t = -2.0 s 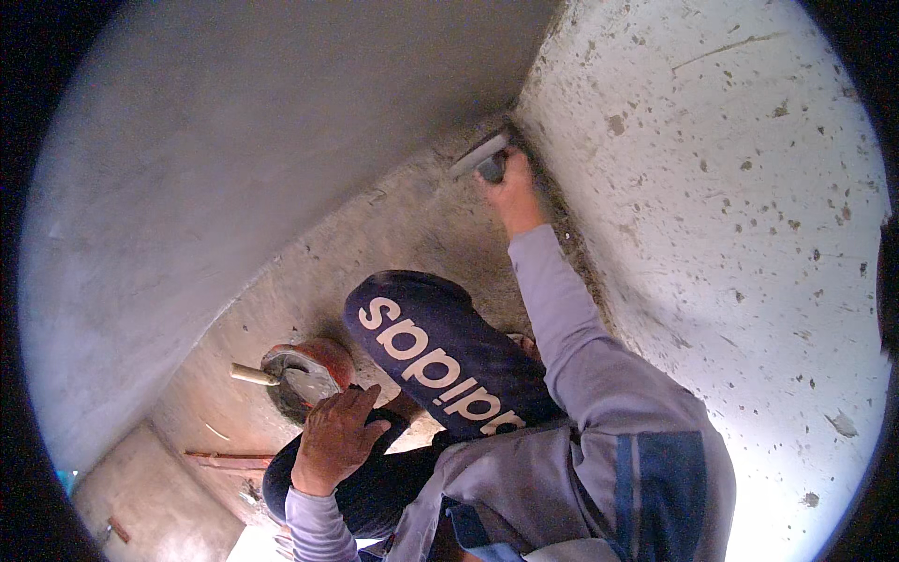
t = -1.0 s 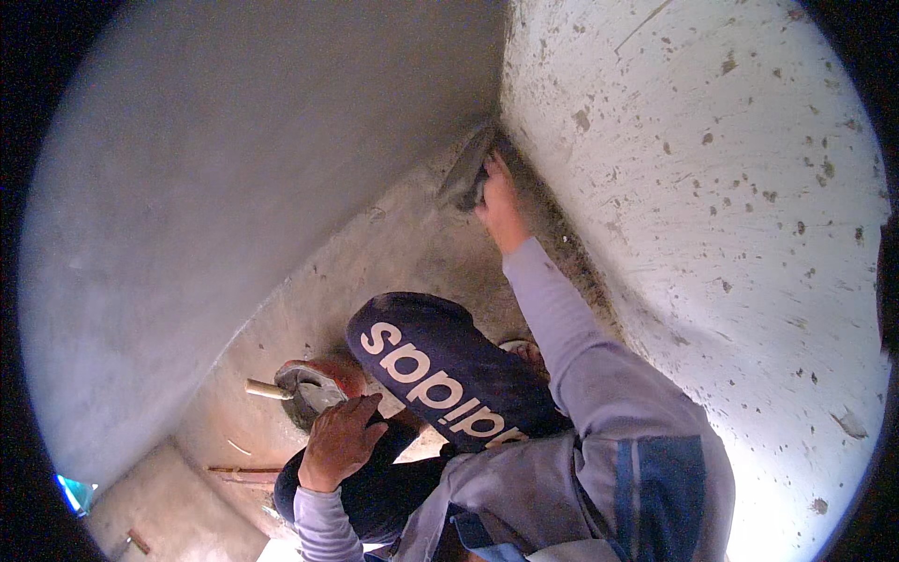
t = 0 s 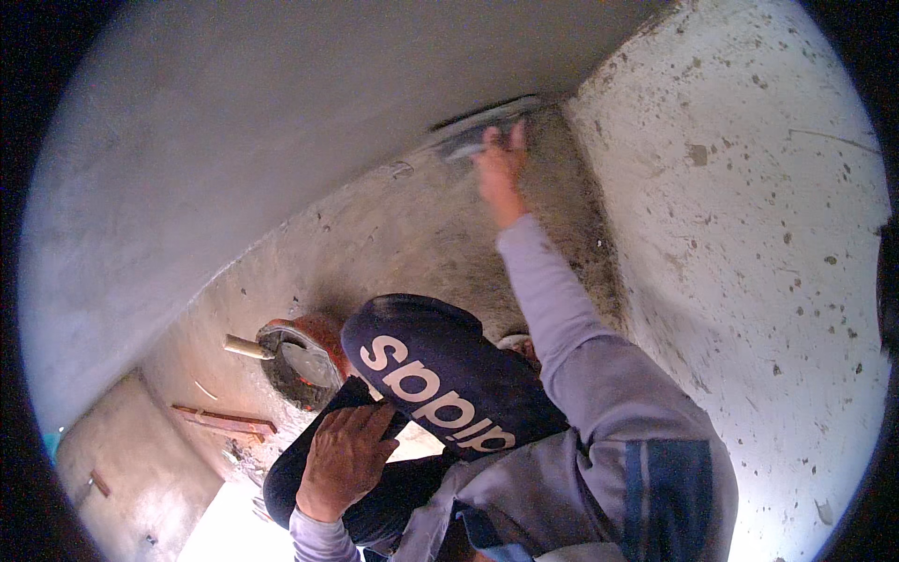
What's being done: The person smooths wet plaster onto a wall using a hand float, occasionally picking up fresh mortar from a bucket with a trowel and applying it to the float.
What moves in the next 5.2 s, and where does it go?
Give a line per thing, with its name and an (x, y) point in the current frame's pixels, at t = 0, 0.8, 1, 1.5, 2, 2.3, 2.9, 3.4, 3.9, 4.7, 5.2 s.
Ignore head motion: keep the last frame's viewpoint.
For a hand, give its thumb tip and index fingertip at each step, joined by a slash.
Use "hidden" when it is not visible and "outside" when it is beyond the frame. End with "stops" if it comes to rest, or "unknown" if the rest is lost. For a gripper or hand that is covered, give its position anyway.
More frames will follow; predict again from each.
gray plastering hand float: (480, 129) (481, 124) (457, 89) (518, 119) (169, 232) (475, 183) (416, 142) (302, 161) (501, 103) (395, 66) (419, 118)
left hand: (394, 444)/(389, 408) (400, 459)/(395, 416) (401, 450)/(397, 410) (399, 449)/(392, 415) (354, 496)/(333, 453) (408, 475)/(402, 450) (391, 473)/(395, 452) (402, 457)/(412, 444) (410, 445)/(420, 437) (413, 439)/(422, 424) (415, 438)/(427, 422)
right hand: (486, 131)/(517, 121) (494, 123)/(506, 120) (472, 97)/(497, 81) (525, 120)/(547, 120) (217, 269)/(218, 162) (482, 182)/(490, 157) (423, 145)/(435, 128) (237, 106)/(227, 77) (509, 97)/(548, 84) (391, 75)/(471, 43) (388, 127)/(472, 85)

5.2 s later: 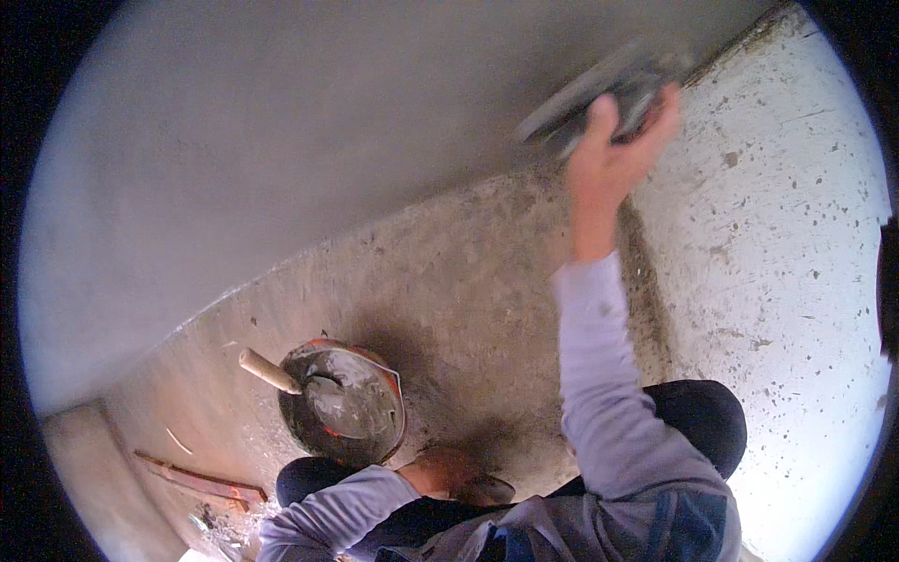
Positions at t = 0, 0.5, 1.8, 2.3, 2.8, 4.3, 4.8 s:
gray plastering hand float: (604, 101) (418, 236) (633, 88) (626, 102) (617, 86) (311, 289) (364, 388)
left hand: (468, 492)/(478, 474) (465, 486)/(469, 472) (457, 472)/(457, 467) (469, 468)/(462, 455) (473, 459)/(470, 440) (534, 485)/(526, 474) (516, 454)/(498, 472)
right hand: (582, 100)/(641, 88) (424, 236)/(436, 193) (639, 93)/(670, 83) (627, 108)/(658, 102) (608, 92)/(640, 79) (334, 282)/(298, 234) (321, 388)/(325, 373)

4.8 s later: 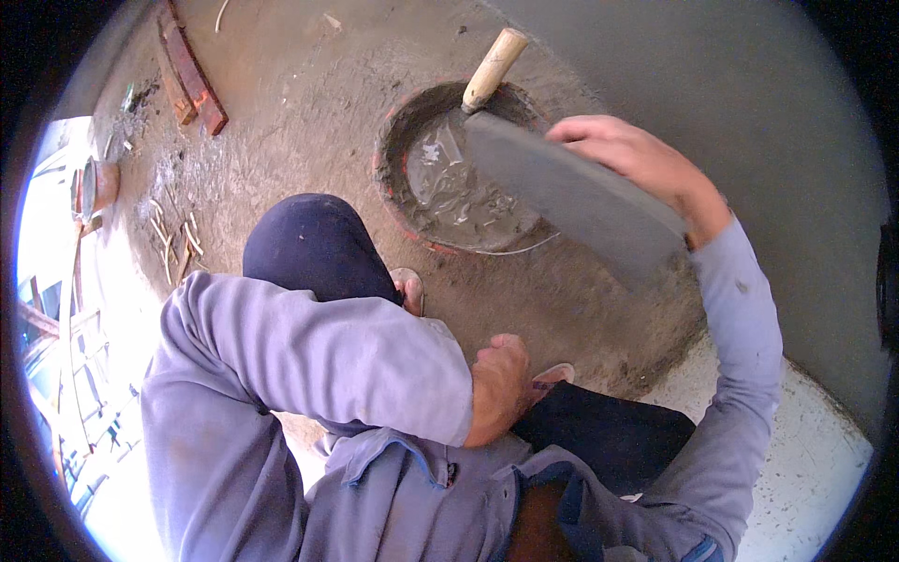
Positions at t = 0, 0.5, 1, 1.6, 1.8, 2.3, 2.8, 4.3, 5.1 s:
gray plastering hand float: (576, 197) (474, 215) (541, 224) (769, 343) (786, 330) (796, 337) (835, 338) (849, 371) (792, 274)
left hand: (527, 371)/(498, 367) (531, 374)/(508, 368) (489, 378)/(479, 368) (454, 256)/(458, 237) (355, 167)/(342, 147) (317, 169)/(328, 167) (349, 170)/(357, 159) (429, 241)/(410, 208) (419, 213)/(411, 190)
right hand: (567, 149)/(552, 143) (459, 187)/(468, 196) (533, 180)/(509, 182) (761, 346)/(771, 349) (774, 329)/(784, 346) (787, 332)/(794, 346) (819, 327)/(832, 344) (847, 356)/(851, 371) (777, 281)/(800, 285)

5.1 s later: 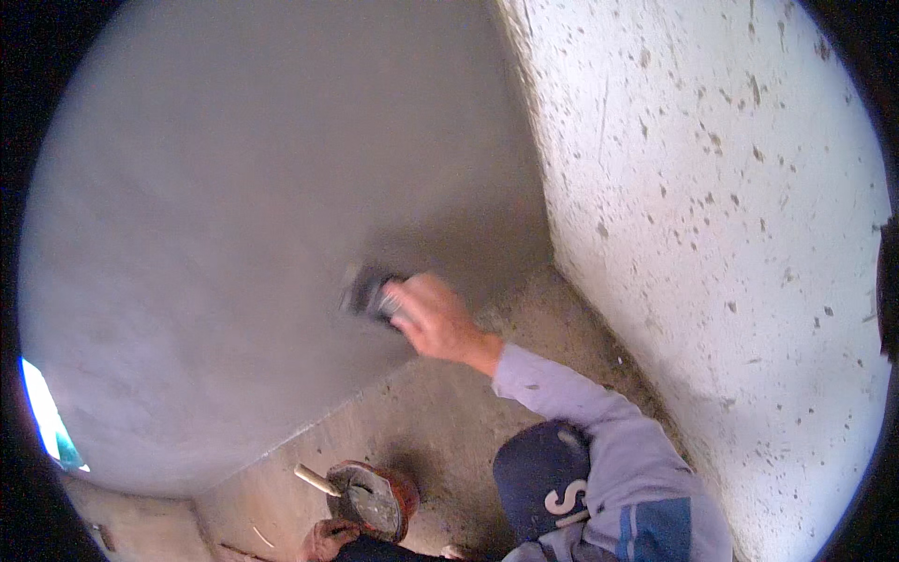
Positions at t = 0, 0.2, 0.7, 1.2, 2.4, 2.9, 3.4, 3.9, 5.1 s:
gray plastering hand float: (379, 296) (458, 106) (530, 260) (449, 52) (434, 370) (377, 497) (403, 497) (374, 477) (488, 138)
left hand: (356, 534)/(354, 528) (356, 535)/(354, 529) (355, 522)/(354, 518) (364, 518)/(370, 514) (195, 478)/(197, 470) outside outside (205, 561)/(208, 549) (344, 498)/(349, 495)
right hand: (398, 306)/(392, 270) (451, 134)/(470, 79) (528, 249)/(534, 216) (449, 58)/(465, 7) (427, 359)/(411, 326) (352, 495)/(364, 489) (382, 496)/(393, 490) (342, 472)/(349, 472) (492, 143)/(507, 100)

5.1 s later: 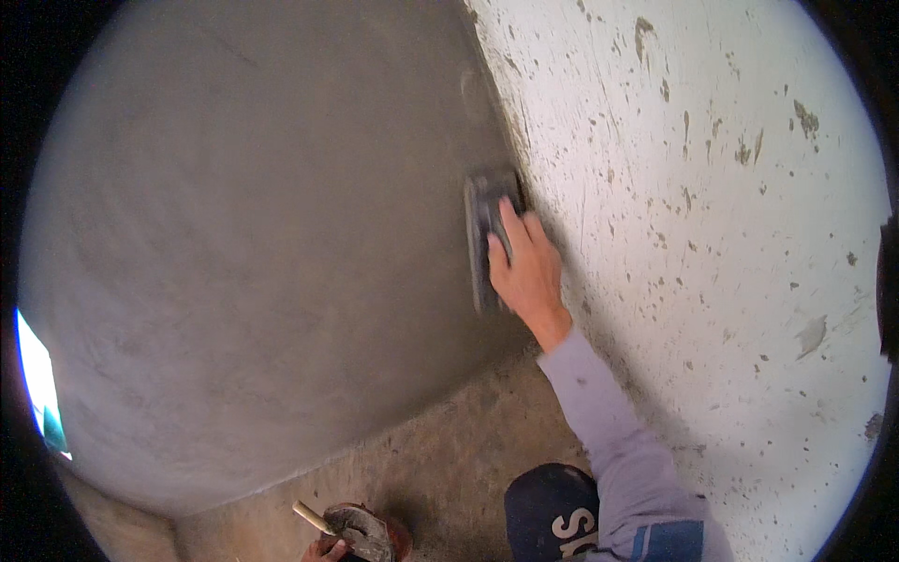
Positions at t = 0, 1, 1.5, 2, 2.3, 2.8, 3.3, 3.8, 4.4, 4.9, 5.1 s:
gray plastering hand float: (492, 236) (399, 25) outside (450, 63) (519, 327) outside (482, 120) (513, 330) (488, 341) (504, 310) (510, 298)
left hand: (344, 542)/(349, 540) (374, 524)/(379, 525) (383, 510)/(384, 504) (186, 341)/(153, 308) (157, 284)/(119, 253) (215, 258)/(178, 217) (254, 357)/(210, 306) (395, 517)/(396, 492) (437, 549)/(438, 533) (433, 557)/(435, 539) (430, 561)/(435, 544)
right hand: (495, 241)/(508, 203) (403, 21)/outside outside (448, 37)/(457, 1) (522, 303)/(528, 272) unknown

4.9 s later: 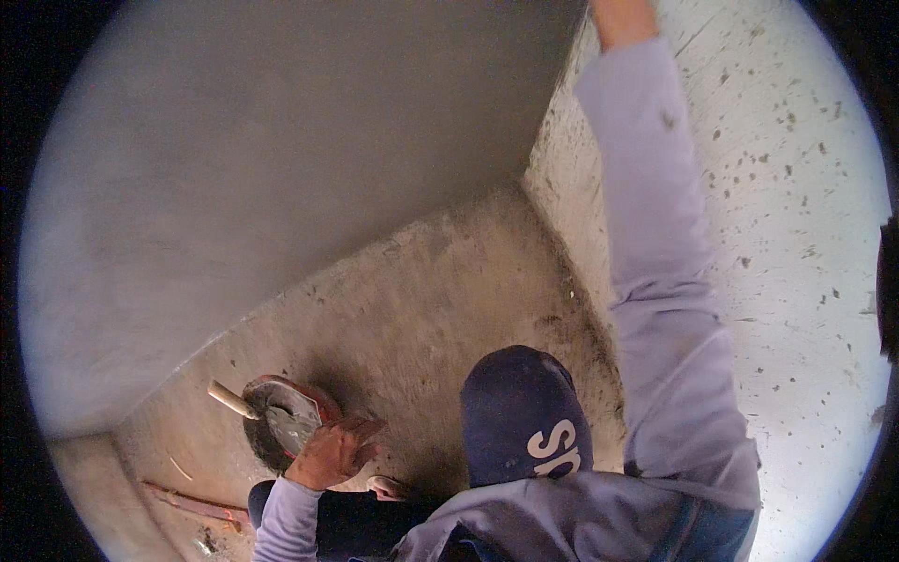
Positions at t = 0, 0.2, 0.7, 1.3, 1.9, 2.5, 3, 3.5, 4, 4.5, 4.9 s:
gray plastering hand float: (504, 132) (515, 120) (530, 77) (523, 47) (531, 32) (529, 46) (428, 163) (350, 213) (477, 228) (515, 198) (529, 117)
left hand: (382, 450)/(381, 424) (379, 456)/(381, 431) (368, 459)/(368, 437) (369, 464)/(368, 440) (366, 468)/(366, 443) (373, 459)/(374, 435) (361, 470)/(360, 442) (373, 468)/(371, 442) (368, 466)/(364, 443) (375, 474)/(370, 447) (375, 465)/(376, 438)

